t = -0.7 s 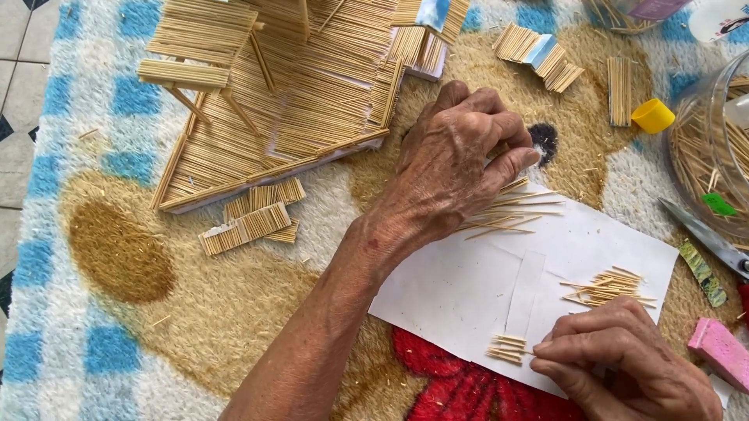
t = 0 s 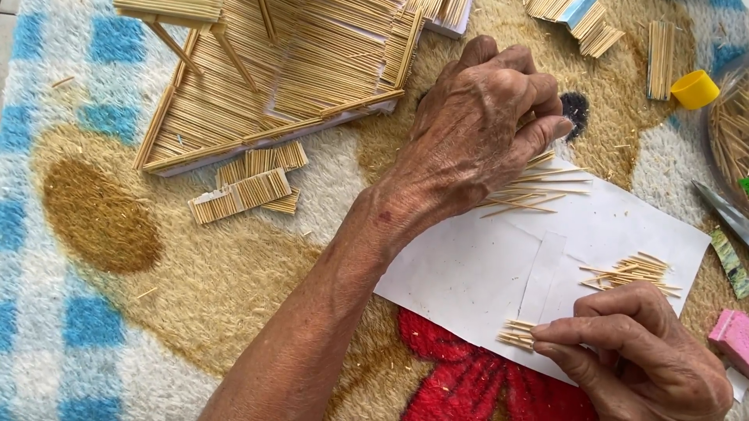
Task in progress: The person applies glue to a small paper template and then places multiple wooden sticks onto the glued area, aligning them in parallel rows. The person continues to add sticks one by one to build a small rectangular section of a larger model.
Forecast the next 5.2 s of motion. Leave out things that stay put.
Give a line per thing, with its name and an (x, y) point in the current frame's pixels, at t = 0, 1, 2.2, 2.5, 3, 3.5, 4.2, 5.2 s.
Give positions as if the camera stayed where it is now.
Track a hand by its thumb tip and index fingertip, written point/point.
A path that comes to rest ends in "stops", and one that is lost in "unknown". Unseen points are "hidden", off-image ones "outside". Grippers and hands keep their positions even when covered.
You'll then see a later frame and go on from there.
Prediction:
short wooden stick: hidden (623, 329) (554, 317) (542, 321) (536, 319) (538, 320) (537, 320) (521, 318)
right hand: (535, 338)/(545, 326) (654, 322)/(646, 325) (580, 328)/(563, 309) (563, 323)/(561, 297) (557, 321)/(556, 303) (565, 326)/(554, 309) (598, 326)/(569, 323) (581, 329)/(540, 318)

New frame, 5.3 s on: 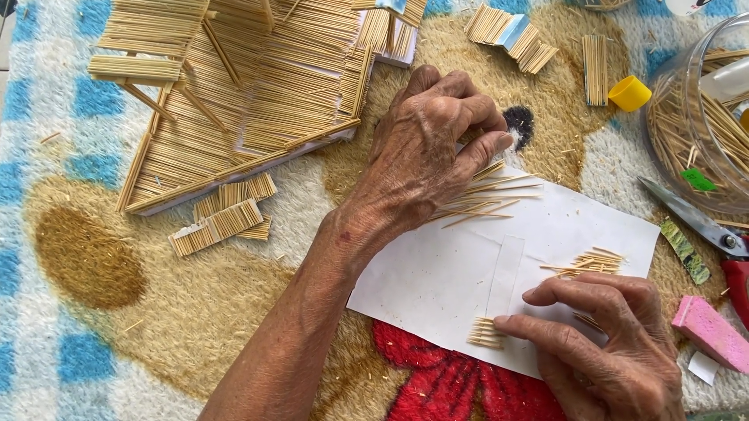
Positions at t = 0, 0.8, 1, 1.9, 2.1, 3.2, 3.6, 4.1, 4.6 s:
short wooden stick: hidden hidden hidden (589, 304) (612, 301) (515, 334) (528, 339) (508, 331) (497, 326)
left hand: (508, 138)/(497, 144) (506, 139)/(498, 143) (509, 136)/(501, 142) (514, 127)/(509, 134) (512, 129)/(508, 133) (513, 123)/(513, 120) (506, 129)/(499, 132) (498, 134)/(491, 138) (501, 134)/(492, 138)
right hand: (538, 326)/(502, 319) (546, 338)/(507, 326) (543, 337)/(505, 325) (612, 304)/(619, 292) (626, 303)/(630, 279) (534, 354)/(524, 334) (534, 342)/(538, 341) (528, 341)/(526, 339) (521, 336)/(512, 335)

